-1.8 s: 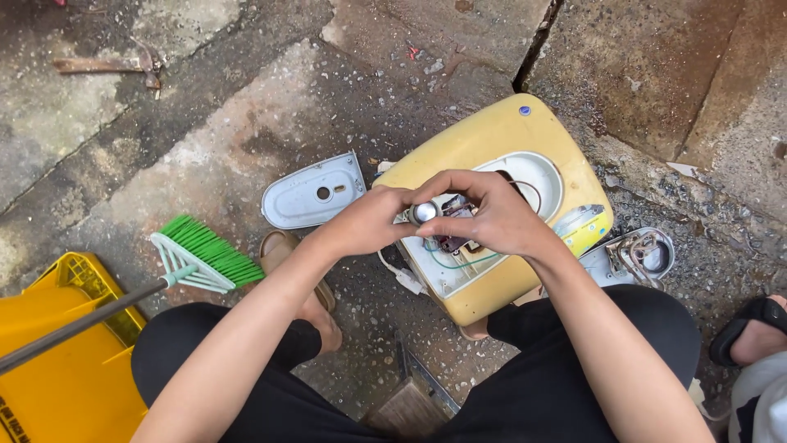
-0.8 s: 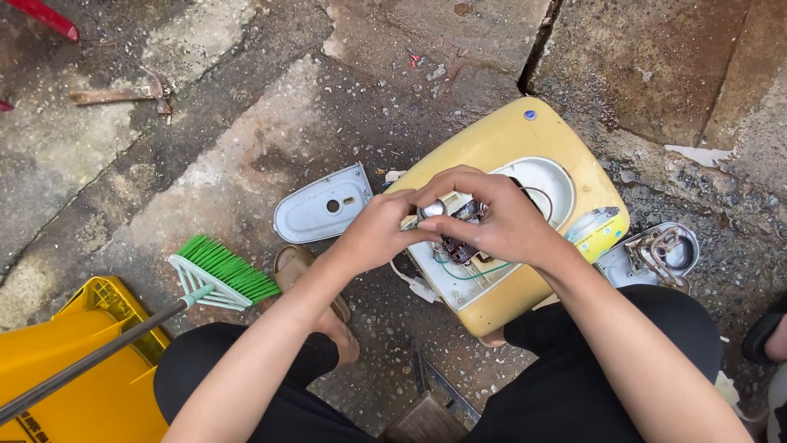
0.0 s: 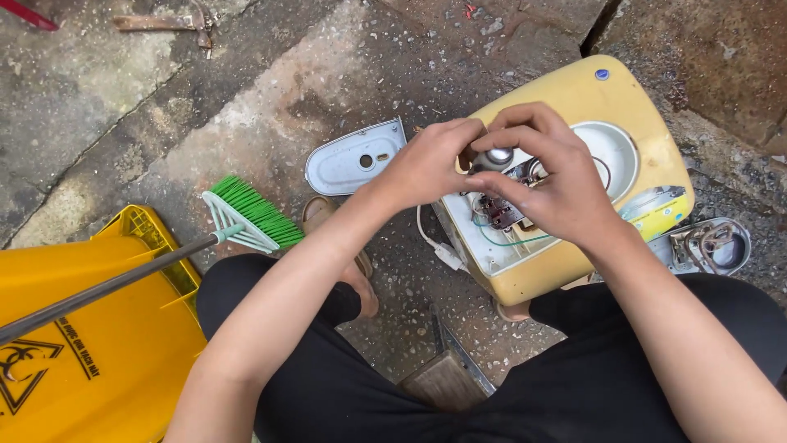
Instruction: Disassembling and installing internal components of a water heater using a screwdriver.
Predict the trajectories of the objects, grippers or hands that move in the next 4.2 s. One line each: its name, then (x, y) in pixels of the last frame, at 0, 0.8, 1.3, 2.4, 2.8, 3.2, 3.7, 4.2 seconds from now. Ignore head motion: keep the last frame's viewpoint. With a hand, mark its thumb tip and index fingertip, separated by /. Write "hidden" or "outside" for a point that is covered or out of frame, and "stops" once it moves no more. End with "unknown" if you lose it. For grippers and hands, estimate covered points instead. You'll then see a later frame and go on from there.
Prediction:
blue and grey screwdriver: (494, 158) (487, 153) (489, 153) (475, 155) (469, 161) (480, 190) (474, 184) (474, 189)
left hand: (492, 189)/(480, 157) (469, 190)/(480, 159) (481, 192)/(485, 158) (497, 195)/(467, 163) (485, 194)/(493, 155) (485, 222)/(507, 181) (489, 215)/(513, 186) (497, 213)/(496, 177)
right hand: (478, 179)/(476, 147) (479, 174)/(483, 133) (489, 170)/(482, 136) (470, 199)/(482, 180) (460, 187)/(469, 173) (452, 187)/(456, 180) (452, 187)/(455, 177) (447, 190)/(456, 170)

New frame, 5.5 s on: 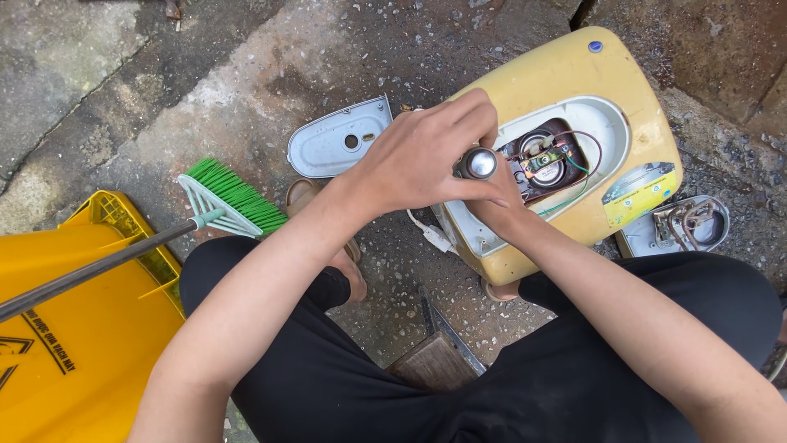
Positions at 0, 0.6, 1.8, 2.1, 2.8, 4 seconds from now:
blue and grey screwdriver: (477, 165) (469, 158) (328, 37) (351, 31) (387, 26) (392, 40)
small metal screw: hidden hidden hidden hidden (468, 133) (515, 121)
left hand: (504, 196)/(494, 143) (497, 183)/(473, 135) outside outside (408, 61)/(410, 19) (422, 78)/(419, 46)
right hand: (452, 162)/(449, 161) (459, 174)/(462, 168) (440, 145)/(444, 121) (477, 126)/(477, 107) (475, 140)/(471, 130) (509, 75)/(491, 94)

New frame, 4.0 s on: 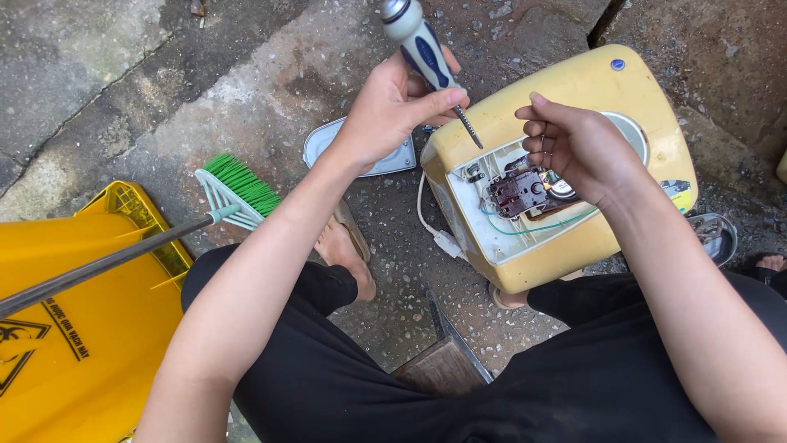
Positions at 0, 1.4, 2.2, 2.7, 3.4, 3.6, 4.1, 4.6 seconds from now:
blue and grey screwdriver: (429, 62) (495, 123) (512, 150) (534, 142) (511, 147) (503, 143) (506, 152) (541, 143)
left hand: (456, 100)/(455, 69) (493, 157)/(492, 129) (485, 176)/(503, 165) (506, 167)/(516, 143) (504, 172)/(503, 142) (500, 168)/(493, 133) (491, 177)/(490, 150) (528, 181)/(530, 135)
right hand: (540, 98)/(519, 116) (536, 99)/(521, 99) (494, 154)/(538, 159) (521, 160)/(546, 139) (512, 164)/(517, 128) (496, 155)/(510, 120) (502, 170)/(503, 131) (531, 155)/(547, 119)

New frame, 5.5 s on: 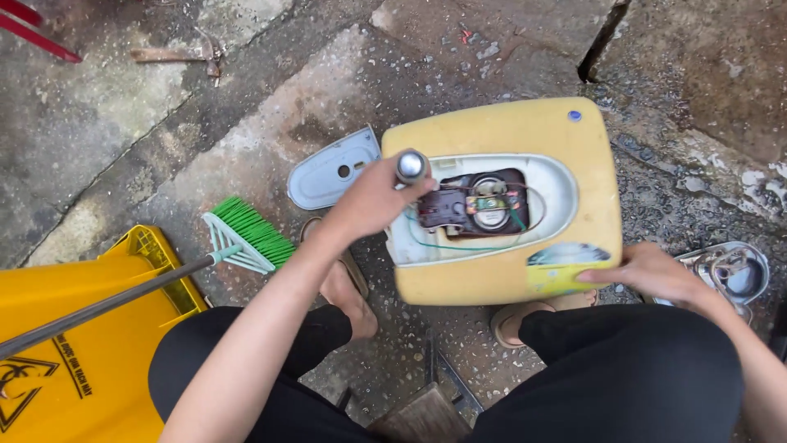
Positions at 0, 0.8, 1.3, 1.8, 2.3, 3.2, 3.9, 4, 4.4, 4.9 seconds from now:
blue and grey screwdriver: (409, 170) (404, 148) (357, 138) (379, 127) (372, 141) (371, 139) (380, 131) (377, 136) (375, 144) (369, 143)
yellow water heater: (500, 202) (419, 203) stops
left hand: (429, 186)/(423, 179) (401, 176)/(405, 157) (356, 173)/(372, 153) (383, 162)/(373, 140) (367, 168)/(375, 140) (383, 168)/(371, 145) (388, 155)/(370, 143) (390, 162)/(381, 133) (381, 165)/(367, 143) (382, 165)/(372, 142)
right hand: (586, 280)/(601, 278) (380, 163)/(401, 136) (346, 150)/(328, 120) (357, 134)/(370, 103) (371, 152)/(349, 121) (359, 155)/(354, 115) (368, 147)/(356, 104) (369, 152)/(354, 112) (356, 159)/(343, 127) (362, 159)/(354, 116)

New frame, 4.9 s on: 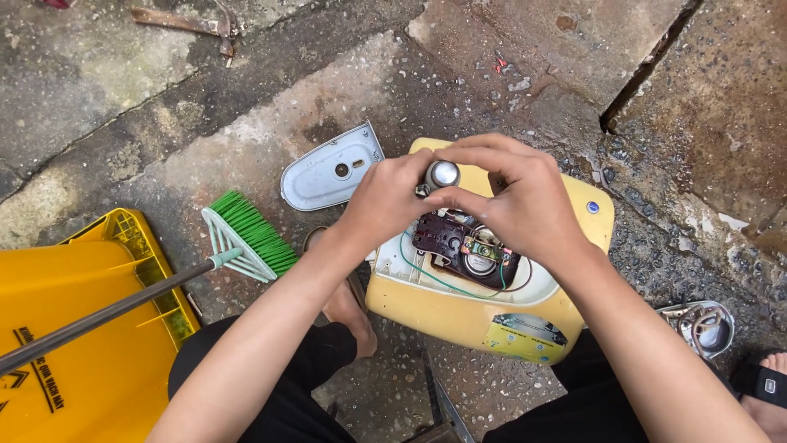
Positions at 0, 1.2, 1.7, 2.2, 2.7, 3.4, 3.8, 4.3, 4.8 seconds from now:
blue and grey screwdriver: (439, 177) (450, 181) (452, 170) (452, 172) (453, 161) (446, 175) stops
left hand: (439, 197)/(433, 172) (442, 209)/(449, 180) (444, 203)/(456, 162) (462, 201)/(456, 166) (457, 195)/(446, 155) (443, 204)/(448, 175) (443, 209)/(445, 166) (439, 209)/(450, 168) (442, 210)/(459, 174)
right hand: (439, 200)/(439, 153) (437, 205)/(441, 156) (447, 186)/(447, 152) (445, 192)/(444, 151) (446, 186)/(448, 144) (440, 197)/(435, 149) (439, 195)/(430, 159) (442, 197)/(442, 156) (452, 198)/(442, 155)

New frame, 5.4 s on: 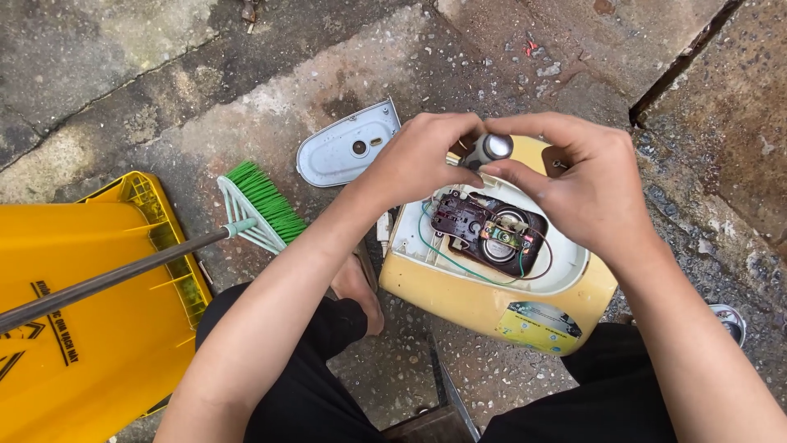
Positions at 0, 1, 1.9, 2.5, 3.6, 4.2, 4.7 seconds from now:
blue and grey screwdriver: (488, 150) (472, 153) (468, 134) (442, 104) (359, 74) (440, 78) (425, 88)
small black plastic clip: hidden hidden hidden hidden (465, 146) (470, 106) (452, 146)
left hand: (476, 187)/(484, 144) (462, 187)/(478, 153) (486, 150)/(452, 131) (491, 118)/(435, 108) (394, 81)/(392, 120) (465, 115)/(463, 110) (449, 132)/(450, 132)
right hand: (489, 171)/(492, 127) (485, 170)/(477, 129) (461, 182)/(472, 181) (460, 172)/(463, 168) (479, 149)/(472, 150) (488, 120)/(479, 134) (465, 153)/(462, 151)

